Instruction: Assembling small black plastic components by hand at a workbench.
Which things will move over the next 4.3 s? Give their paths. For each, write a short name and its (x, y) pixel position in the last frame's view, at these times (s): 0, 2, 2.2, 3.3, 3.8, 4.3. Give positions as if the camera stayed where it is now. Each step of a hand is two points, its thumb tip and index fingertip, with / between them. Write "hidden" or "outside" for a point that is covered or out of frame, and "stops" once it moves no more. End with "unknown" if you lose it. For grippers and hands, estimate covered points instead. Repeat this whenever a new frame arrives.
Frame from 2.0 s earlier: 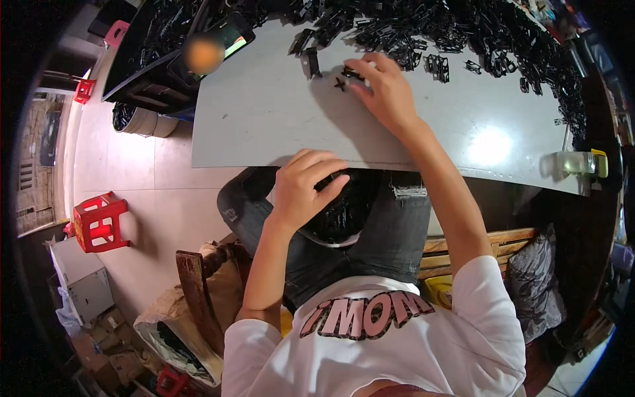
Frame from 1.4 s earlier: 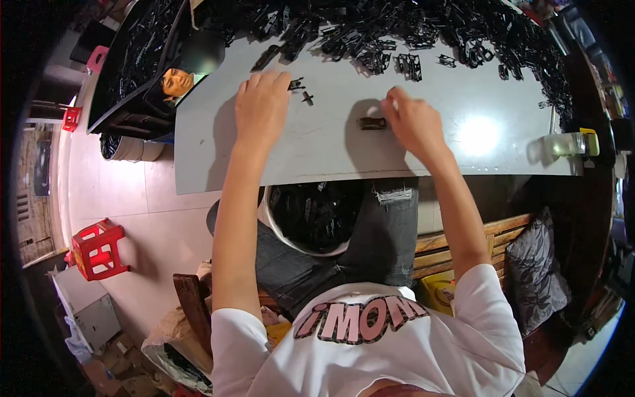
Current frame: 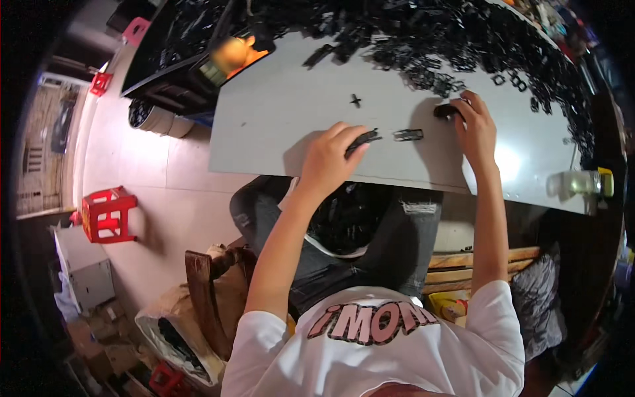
black plastic clip frame: (408, 135) (376, 154) (380, 156) hidden hidden hidden
black plastic clip frame: (446, 109) (462, 109) stops
black plastic clip body: hidden hidden hidden (356, 164) (380, 136) (389, 137)
black plastic clip frame: hidden hidden hidden hidden (420, 109) (404, 128)
left hand: (364, 146)/(365, 131) (361, 153)/(363, 132) (366, 156)/(368, 137) (365, 151)/(359, 149) (398, 128)/(396, 108) (396, 141)/(399, 117)
right hand: (462, 113)/(456, 98) (375, 161)/(376, 139) (376, 164)/(384, 152) (449, 84)/(448, 78) (434, 110)/(422, 101) (417, 116)/(415, 122)

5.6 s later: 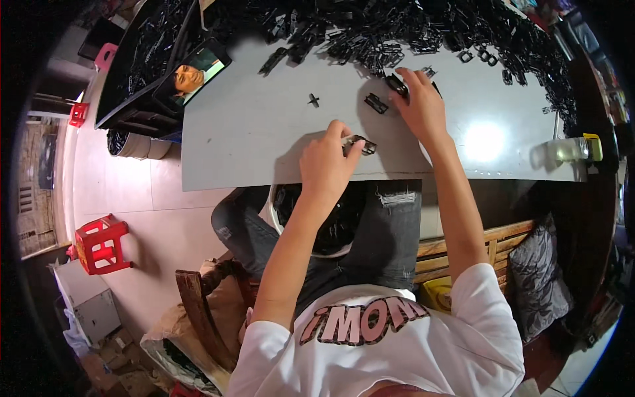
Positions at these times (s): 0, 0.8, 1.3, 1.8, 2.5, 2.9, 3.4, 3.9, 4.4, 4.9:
black plastic clip body: (273, 62) (283, 94) (332, 118) (338, 112) (339, 111) (354, 123) hidden hidden hidden hidden
black plastic clip frame: (397, 85) (379, 103) (369, 97) (364, 102) (360, 118) (371, 128) hidden hidden hidden hidden
black plastic clip frame: (376, 103) (376, 103) (376, 103) (376, 103) (376, 103) (376, 103) (376, 103) (361, 135) (363, 134) (347, 142)
black plastic clip body: hidden hidden hidden hidden hidden hidden (304, 52) (296, 76) (315, 135) (329, 144)
left hand: (357, 142)/(344, 134) (288, 86)/(280, 72) (327, 104)/(332, 98) (329, 99)/(336, 97) (348, 109)/(351, 89) (361, 121)/(369, 107) (312, 51)/(303, 47) (289, 77)/(290, 70) (311, 136)/(310, 126) (333, 138)/(334, 124)
right hand: (405, 88)/(401, 72) (383, 110)/(387, 96) (379, 104)/(382, 97) (369, 109)/(368, 95) (367, 132)/(377, 134) (375, 139)/(383, 144) (444, 102)/(430, 89) (374, 137)/(374, 119) (364, 140)/(361, 123) (353, 152)/(344, 130)

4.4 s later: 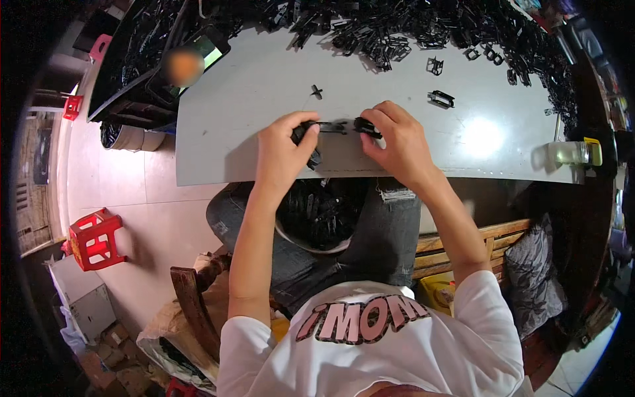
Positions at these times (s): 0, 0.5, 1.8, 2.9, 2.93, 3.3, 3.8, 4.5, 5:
black plastic clip frame: (440, 99) (440, 99) (440, 99) (440, 99) (440, 99) (440, 99) (438, 107) (404, 132) (403, 131)
black plastic clip frame: (366, 127) (346, 138) hidden hidden hidden hidden hidden hidden hidden
black plastic clip body: (317, 128) (333, 138) hidden hidden hidden hidden hidden hidden hidden
black plastic clip body: hidden hidden hidden (312, 115) (311, 116) (310, 123) (338, 149) (354, 163) (357, 162)
left hand: (313, 129)/(312, 118) (337, 132)/(338, 116) (299, 65)/(301, 49) (309, 107)/(308, 80) (308, 108)/(306, 82) (311, 135)/(308, 112) (338, 155)/(335, 129) (349, 170)/(351, 150) (350, 170)/(352, 152)
right hand: (368, 134)/(365, 116) (357, 147)/(348, 124) (351, 192)/(340, 169) (399, 91)/(395, 67) (403, 91)/(398, 69) (414, 123)/(403, 108) (442, 110)/(441, 96) (421, 132)/(429, 119) (407, 140)/(400, 122)

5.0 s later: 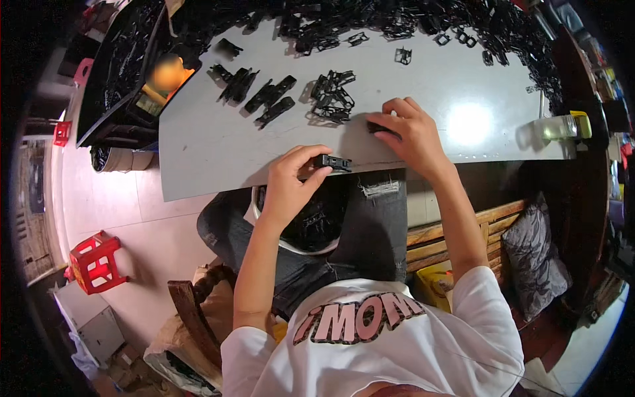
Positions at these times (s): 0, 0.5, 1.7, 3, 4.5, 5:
black plastic clip frame: (377, 126) (350, 153) (333, 164) hidden hidden hidden
black plastic clip body: (333, 162) (330, 156) (315, 159) hidden hidden hidden
black plastic clip body: (275, 111) (275, 111) (275, 111) (275, 111) (303, 148) (316, 170)
black plastic clip frame: hidden hidden hidden (325, 130) (338, 133) (338, 133)
left hand: (327, 171)/(327, 152) (331, 165)/(334, 145) (316, 163)/(315, 141) (342, 131)/(341, 113) (319, 145)/(313, 128) (315, 156)/(319, 149)
right hand: (383, 135)/(373, 117) (359, 162)/(347, 143) (330, 169)/(338, 162) (366, 143)/(357, 120) (432, 99)/(435, 90) (408, 142)/(404, 122)

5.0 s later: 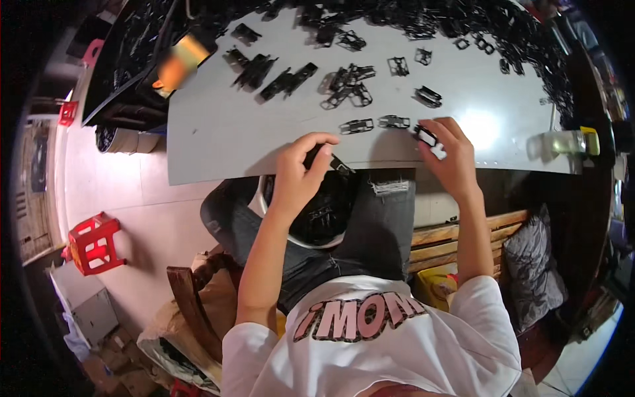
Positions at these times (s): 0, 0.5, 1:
black plastic clip frame: (394, 122) (398, 120) (352, 159)
left hand: (333, 148)/(336, 141) (343, 159)/(340, 150) (351, 148)/(348, 139)
right hand: (425, 142)/(423, 123) (403, 130)/(400, 112) (366, 166)/(360, 144)

